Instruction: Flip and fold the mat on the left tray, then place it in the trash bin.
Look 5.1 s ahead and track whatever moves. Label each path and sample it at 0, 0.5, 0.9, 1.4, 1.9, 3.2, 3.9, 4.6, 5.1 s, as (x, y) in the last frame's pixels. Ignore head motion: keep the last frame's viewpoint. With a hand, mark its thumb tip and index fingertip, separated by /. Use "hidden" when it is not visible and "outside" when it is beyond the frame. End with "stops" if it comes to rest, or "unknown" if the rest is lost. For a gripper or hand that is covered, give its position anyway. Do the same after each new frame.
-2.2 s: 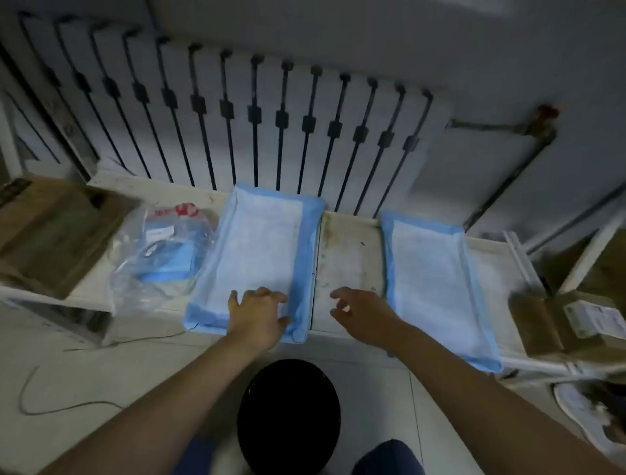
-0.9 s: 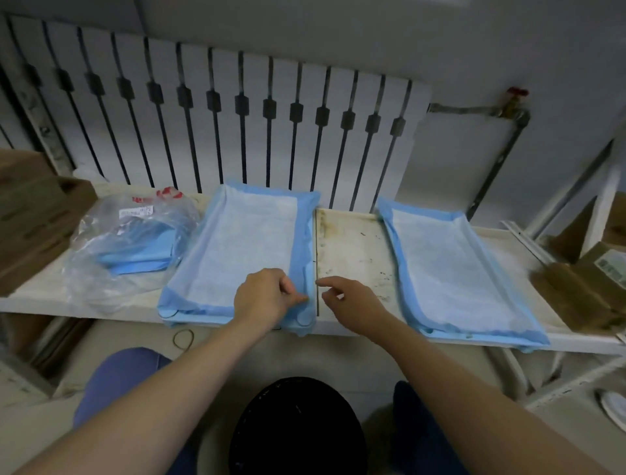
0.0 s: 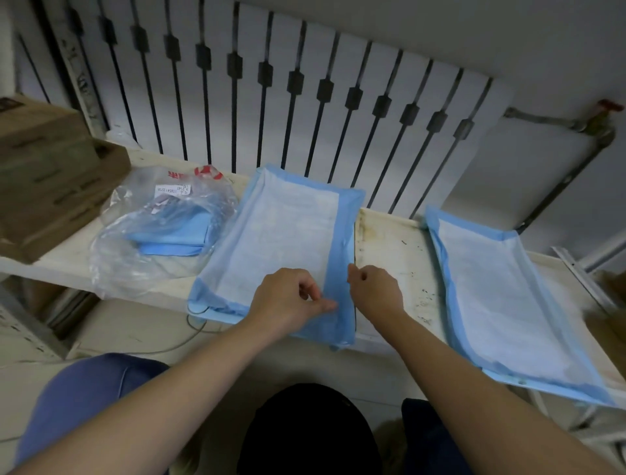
blue and white absorbent mat: (284, 251) (287, 248) (287, 249) (287, 245) (286, 246) (287, 244) (286, 248) (393, 273) (415, 288)
left hand: (338, 301)/(318, 301) (360, 304)/(323, 309) (338, 290)/(322, 301) (346, 286)/(336, 303) (340, 279)/(333, 286) (330, 273)/(322, 285) (325, 273)/(310, 268) (337, 279)/(312, 252) (341, 285)/(326, 273)
right hand: (352, 265)/(351, 287) (370, 298)/(371, 305) (377, 296)/(371, 301) (370, 290)/(366, 282) (350, 268)/(344, 251) (336, 273)/(338, 283) (318, 261)/(324, 268) (495, 286)/(487, 267) (519, 305)/(516, 287)

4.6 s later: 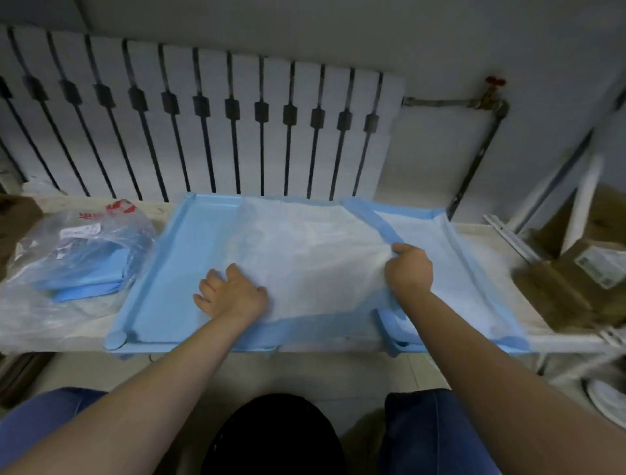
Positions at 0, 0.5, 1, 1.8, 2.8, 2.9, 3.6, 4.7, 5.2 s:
blue and white absorbent mat: (311, 269) (336, 280) (348, 284) (350, 278) (273, 274) (280, 277) (309, 279) (260, 283) (253, 283)
left hand: (258, 287)/(231, 265) (261, 292)/(249, 283) (331, 288)/(319, 273) (347, 282)/(344, 280) (225, 272)/(211, 240) (256, 270)/(242, 240) (349, 320)/(335, 295) (219, 295)/(217, 257) (282, 319)/(281, 285)
right hand: (399, 262)/(394, 246) (421, 276)/(421, 260) (385, 274)/(385, 255) (391, 274)/(388, 258) (352, 266)/(355, 240) (365, 265)/(370, 236) (432, 270)/(428, 263) (295, 288)/(296, 281) (315, 364)/(330, 344)

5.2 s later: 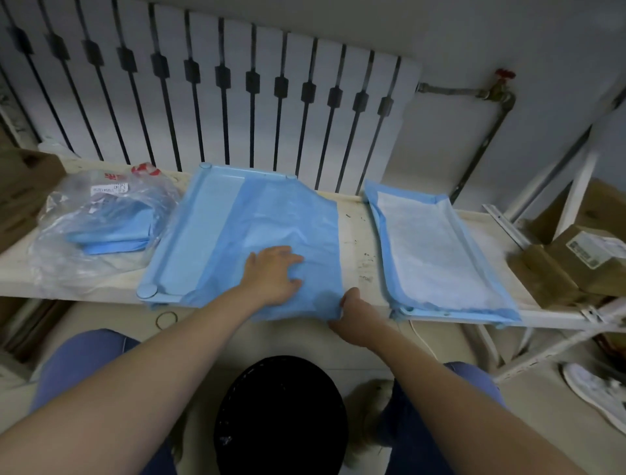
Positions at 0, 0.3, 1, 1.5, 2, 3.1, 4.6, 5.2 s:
blue and white absorbent mat: (276, 245) (279, 247) (276, 247) (274, 244) (277, 242) (277, 258) (263, 212) (322, 212)
left hand: (302, 278)/(301, 249) (302, 306)/(309, 269) (273, 277)/(281, 257) (263, 271)/(269, 254) (255, 269)/(271, 248) (313, 331)/(323, 270) (239, 182)/(242, 191) (234, 235)/(261, 219)
right hand: (330, 320)/(345, 304) (347, 306)/(349, 295) (321, 306)/(327, 295) (326, 297)/(331, 295) (351, 281)/(350, 289) (324, 295)/(348, 320) (332, 194)/(327, 207) (381, 233)/(378, 242)

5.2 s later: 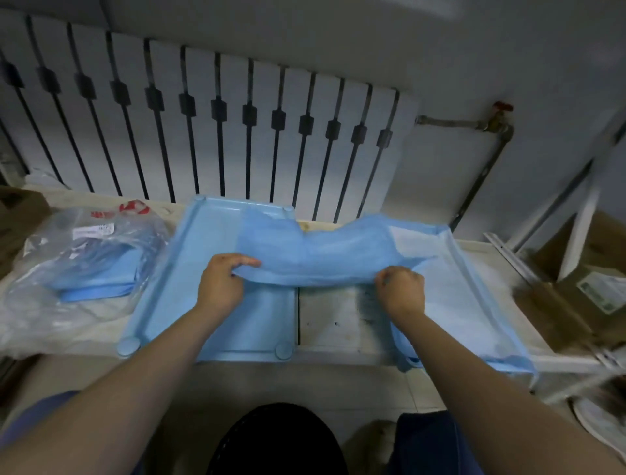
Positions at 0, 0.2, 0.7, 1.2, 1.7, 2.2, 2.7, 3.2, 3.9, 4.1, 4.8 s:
blue and white absorbent mat: (321, 255) (319, 266) (323, 269) (325, 272) (340, 262) (350, 236) (348, 184) (322, 276) (310, 280) (307, 278) (317, 283)
left hand: (227, 281)/(256, 263) (212, 289)/(236, 278) (325, 287)/(323, 286) (283, 300)/(300, 261) (269, 203)/(284, 200) (296, 199)/(297, 211) (260, 123)/(282, 94) (225, 292)/(254, 279) (225, 276)/(235, 281) (206, 284)/(221, 277) (297, 292)/(311, 281)
right hand: (383, 276)/(380, 285) (382, 288)/(376, 288) (378, 276)/(378, 284) (370, 285)/(366, 288) (386, 226)/(381, 232) (373, 202)/(393, 216) (393, 164)/(389, 148) (350, 299)/(356, 299) (328, 305)/(322, 307) (359, 309)/(350, 308) (415, 319)/(411, 317)

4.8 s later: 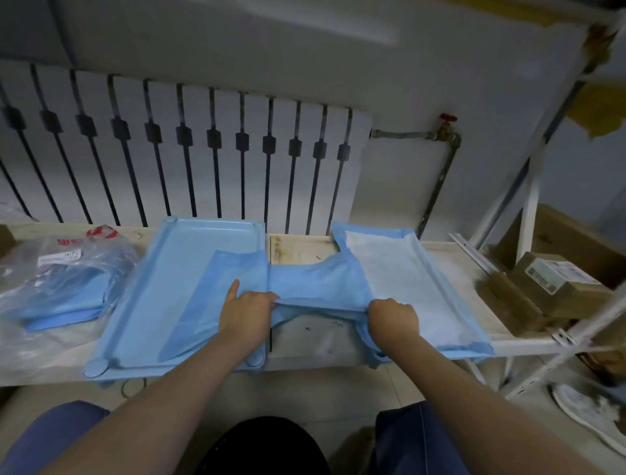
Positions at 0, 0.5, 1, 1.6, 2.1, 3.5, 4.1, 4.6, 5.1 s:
blue and white absorbent mat: (284, 289) (286, 290) (285, 292) (312, 297) (310, 319) (329, 308) (327, 307) (331, 307) (317, 309)
left hand: (265, 300)/(278, 289) (295, 303)/(282, 319) (281, 320)/(299, 310) (274, 289)/(262, 270) (267, 285)/(253, 280) (329, 312)/(314, 285) (295, 305)/(293, 291) (328, 311)/(319, 278) (307, 252)/(298, 257)
right hand: (377, 314)/(374, 314) (376, 267)/(361, 291) (348, 278)/(342, 278) (386, 278)/(388, 268) (367, 270)/(372, 262) (378, 285)/(375, 267) (368, 285)/(365, 266) (375, 284)/(373, 263) (334, 283)/(329, 257)

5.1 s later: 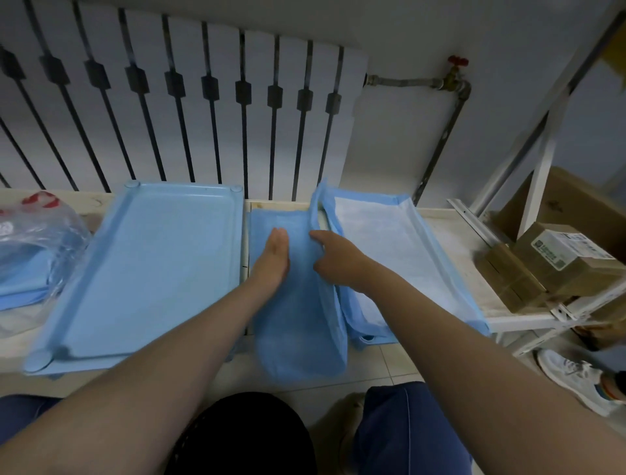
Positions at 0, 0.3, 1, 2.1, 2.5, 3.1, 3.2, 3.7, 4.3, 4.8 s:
blue and white absorbent mat: (298, 289) (289, 295) (289, 292) (300, 271) (291, 271) (290, 272) (290, 272) (290, 271) (291, 270) (296, 282)
left hand: (287, 225)/(278, 229) (263, 219)/(269, 226) (276, 276)/(260, 243) (279, 260)/(271, 235) (269, 267)/(258, 242) (289, 277)/(275, 254) (293, 275)/(282, 250) (289, 316)/(278, 277) (268, 265)/(280, 251) (276, 232)/(267, 228)
right hand: (317, 261)/(313, 230) (272, 286)/(268, 259) (316, 281)/(320, 256) (302, 276)/(312, 249) (294, 289)/(307, 262) (302, 291)/(316, 268) (300, 286)/(316, 264) (307, 306)/(328, 282) (295, 272)/(314, 253) (292, 233)/(306, 219)

